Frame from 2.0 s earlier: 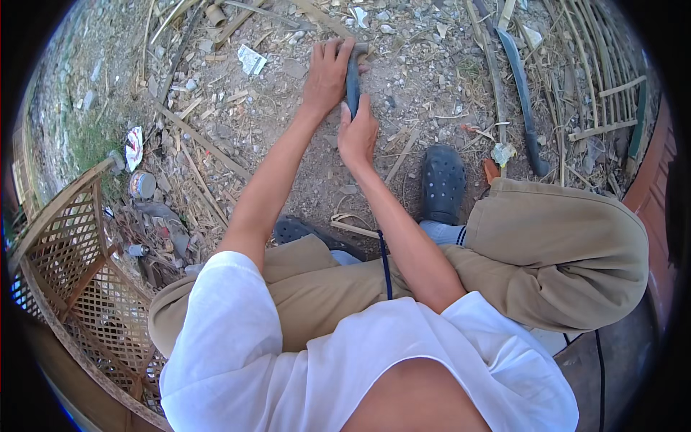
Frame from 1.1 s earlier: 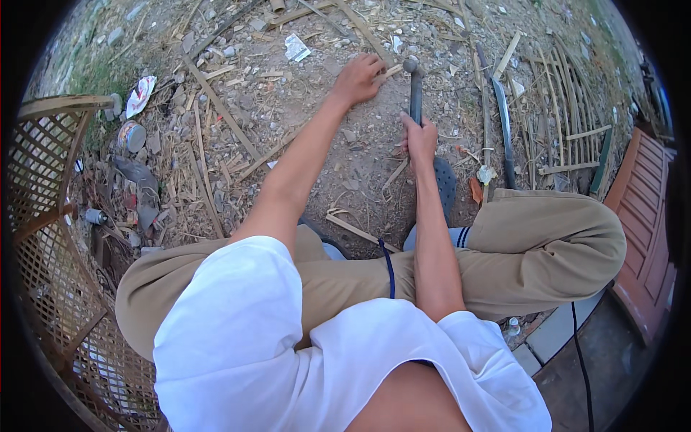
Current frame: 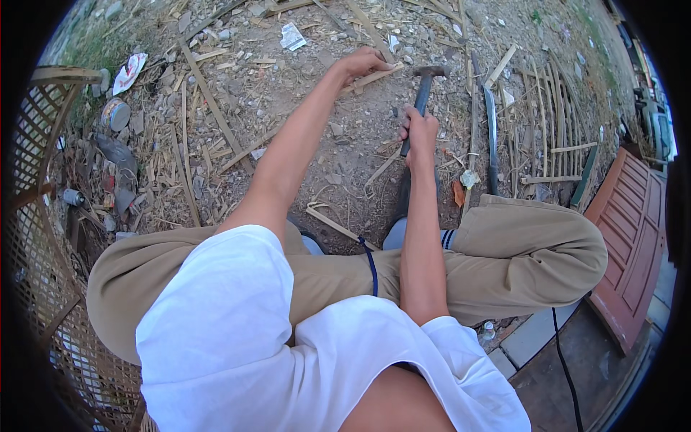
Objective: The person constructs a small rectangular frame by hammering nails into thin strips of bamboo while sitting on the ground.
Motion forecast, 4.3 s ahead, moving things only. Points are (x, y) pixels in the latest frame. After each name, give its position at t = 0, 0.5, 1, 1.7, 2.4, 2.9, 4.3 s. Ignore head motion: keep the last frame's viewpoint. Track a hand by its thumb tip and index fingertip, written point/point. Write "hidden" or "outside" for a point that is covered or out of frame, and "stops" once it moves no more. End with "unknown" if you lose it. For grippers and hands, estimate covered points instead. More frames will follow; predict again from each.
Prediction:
hammer with dark blue handle: (422, 98) (424, 103) (411, 93) (385, 92) (435, 115) (446, 149) (380, 125)
pale thin bamboo strip: (310, 111) (311, 112) (311, 112) (311, 112) (311, 112) (311, 112) (310, 128)
left hand: (393, 67)/(391, 67) (370, 71)/(375, 68) (411, 12)/(411, 6) (303, 65)/(313, 53) (370, 81)/(386, 65) (367, 93)/(381, 85) (375, 92)/(385, 85)
right hand: (407, 105)/(408, 115) (410, 109)/(410, 119) (395, 95)/(395, 105) (369, 88)/(358, 98) (420, 113)/(414, 122) (428, 150)/(425, 157) (363, 140)/(367, 150)

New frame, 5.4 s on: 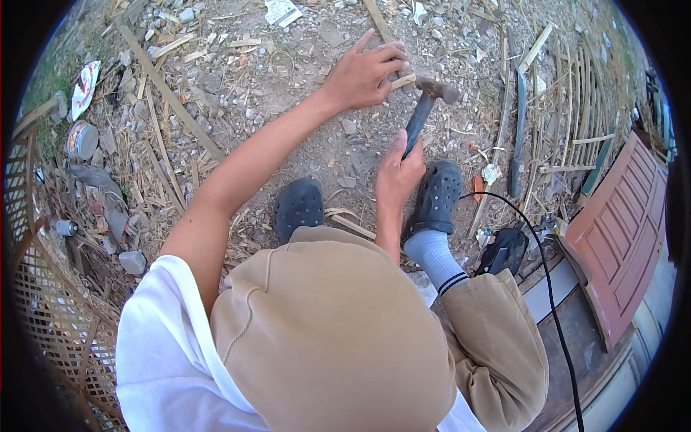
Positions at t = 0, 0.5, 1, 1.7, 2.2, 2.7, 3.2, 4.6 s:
hammer with dark blue handle: (419, 117) (427, 112) (440, 129) (431, 122) (424, 120) (423, 123) (408, 117) (448, 135)
pale thin bamboo strip: (322, 123) (325, 121) (325, 116) (327, 115) stops
left hand: (385, 74)/(406, 63) (384, 72)/(406, 63) (382, 68)/(397, 60) (383, 65)/(399, 60) (382, 67)/(398, 60) (383, 66)/(400, 60) (405, 76)/(400, 60) (402, 79)/(398, 59)
right hand: (399, 130)/(398, 139) (402, 125)/(405, 133) (410, 130)/(409, 136) (404, 132)/(404, 137) (403, 129)/(404, 135) (400, 130)/(401, 135) (391, 128)/(395, 134) (414, 134)/(411, 138)

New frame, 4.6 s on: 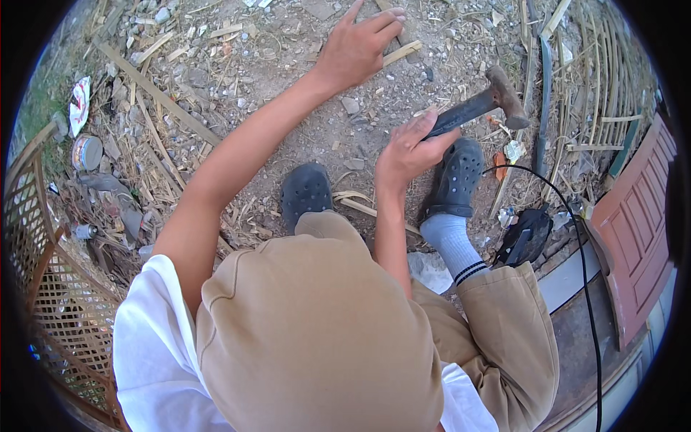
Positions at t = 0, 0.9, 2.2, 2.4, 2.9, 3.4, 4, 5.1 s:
hammer with dark blue handle: (464, 112) (408, 91) (411, 88) (460, 97) (448, 97) (410, 90) hidden (538, 143)
pale thin bamboo strip: (324, 94) (326, 92) (326, 92) (324, 93) (326, 93) (325, 97) (361, 101) (385, 56)
left hand: (408, 49)/(401, 28) (405, 45)/(405, 24) (405, 48)/(403, 20) (407, 48)/(402, 19) (376, 40)/(402, 21) (373, 33)/(391, 22) (453, 52)/(452, 47) outside
right hand: (426, 111)/(423, 115) (391, 104)/(398, 110) (397, 108)/(409, 111) (422, 103)/(429, 109) (419, 103)/(429, 110) (404, 107)/(416, 112) unknown

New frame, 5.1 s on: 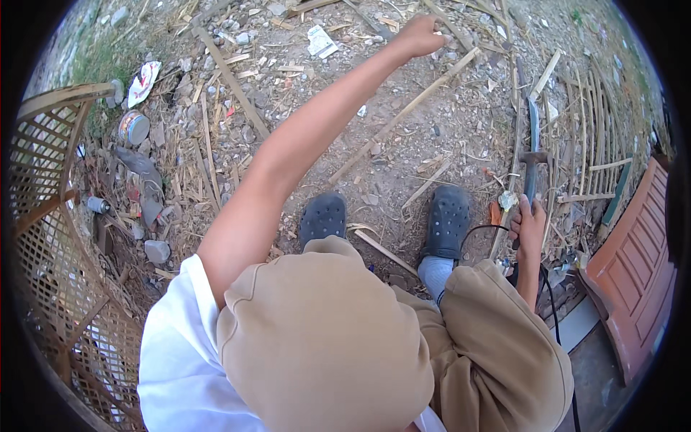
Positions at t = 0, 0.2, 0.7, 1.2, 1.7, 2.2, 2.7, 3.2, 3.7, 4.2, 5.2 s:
hammer with dark blue handle: (529, 190) (503, 185) (487, 138) (493, 143) stops
pale thin bamboo strip: (402, 114) (402, 114) (402, 114) (425, 113) (430, 109) (419, 113) (416, 115) (420, 120) (416, 118) (414, 118) (425, 116)
wider tan bamboo strip: (232, 83) (232, 83) (256, 88) (289, 65) (309, 82) (298, 100) (298, 101) (286, 87) (299, 92) (295, 91) (316, 74)
left hand: (444, 38)/(442, 29) (332, 75)/(332, 66) (292, 156)/(285, 156) (305, 145)/(297, 130) (339, 149)/(333, 131) (337, 159)/(337, 146) (328, 151)/(334, 144) (327, 155)/(332, 147) (340, 158)/(336, 143) (331, 164)/(331, 143) (344, 151)/(336, 146)
right hand: (523, 195)/(521, 203) (496, 196)/(496, 200) (489, 160)/(495, 149) (415, 138)/(399, 132) (438, 112)/(428, 105) (425, 116)/(414, 111) (423, 116)/(413, 111) (422, 124)/(412, 119) (412, 125)/(403, 122) (405, 127)/(395, 125) (420, 121)/(413, 116)

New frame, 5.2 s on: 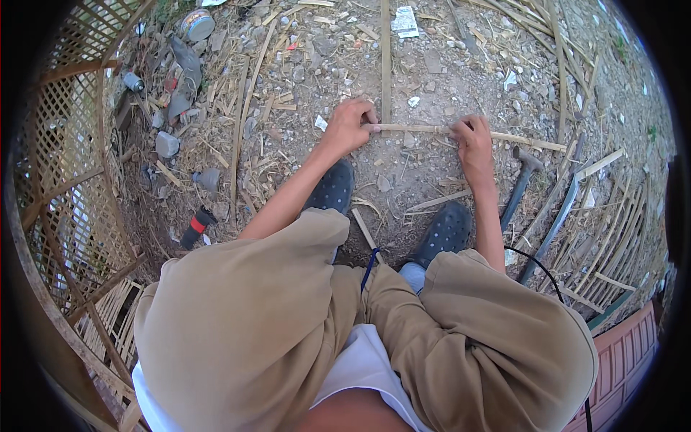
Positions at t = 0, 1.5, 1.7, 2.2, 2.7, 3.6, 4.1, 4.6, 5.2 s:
left hand: (375, 129)/(371, 122) (249, 132)/(245, 125) (252, 127)/(249, 122) (251, 130)/(251, 123) (311, 109)/(309, 104) (370, 122)/(377, 113) (367, 127)/(369, 122) (386, 125)/(386, 106) (378, 120)/(379, 111)
right hand: (460, 135)/(455, 127) (416, 147)/(413, 114) (416, 147)/(413, 116) (418, 147)/(413, 116) (417, 151)/(414, 118) (404, 149)/(403, 120) (405, 145)/(405, 117) (406, 148)/(406, 120) (408, 151)/(402, 123)

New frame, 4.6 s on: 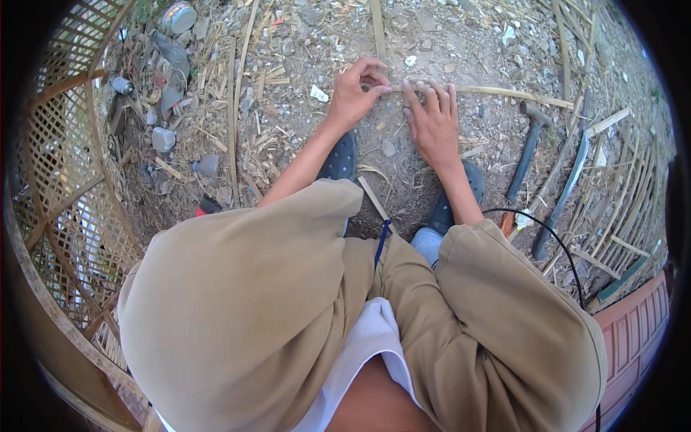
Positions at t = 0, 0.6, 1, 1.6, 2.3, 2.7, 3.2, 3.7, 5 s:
pale thin bamboo strip: (477, 90) (476, 88) (477, 89) (479, 89) (477, 88) (477, 88) (479, 93) (486, 106) (482, 97)
left hand: (385, 88)/(383, 69) (376, 85)/(376, 74) (377, 85)/(374, 78) (383, 91)/(382, 84) (385, 90)/(376, 78) (380, 88)/(375, 77) (378, 83)/(367, 69) (364, 68)/(355, 58) (387, 86)/(380, 79)
right hand: (408, 110)/(405, 81) (411, 112)/(401, 84) (412, 111)/(398, 87) (411, 111)/(399, 87) (447, 117)/(446, 97) (392, 106)/(391, 87) (389, 107)/(391, 92) (405, 119)/(405, 109) (398, 131)/(392, 107)

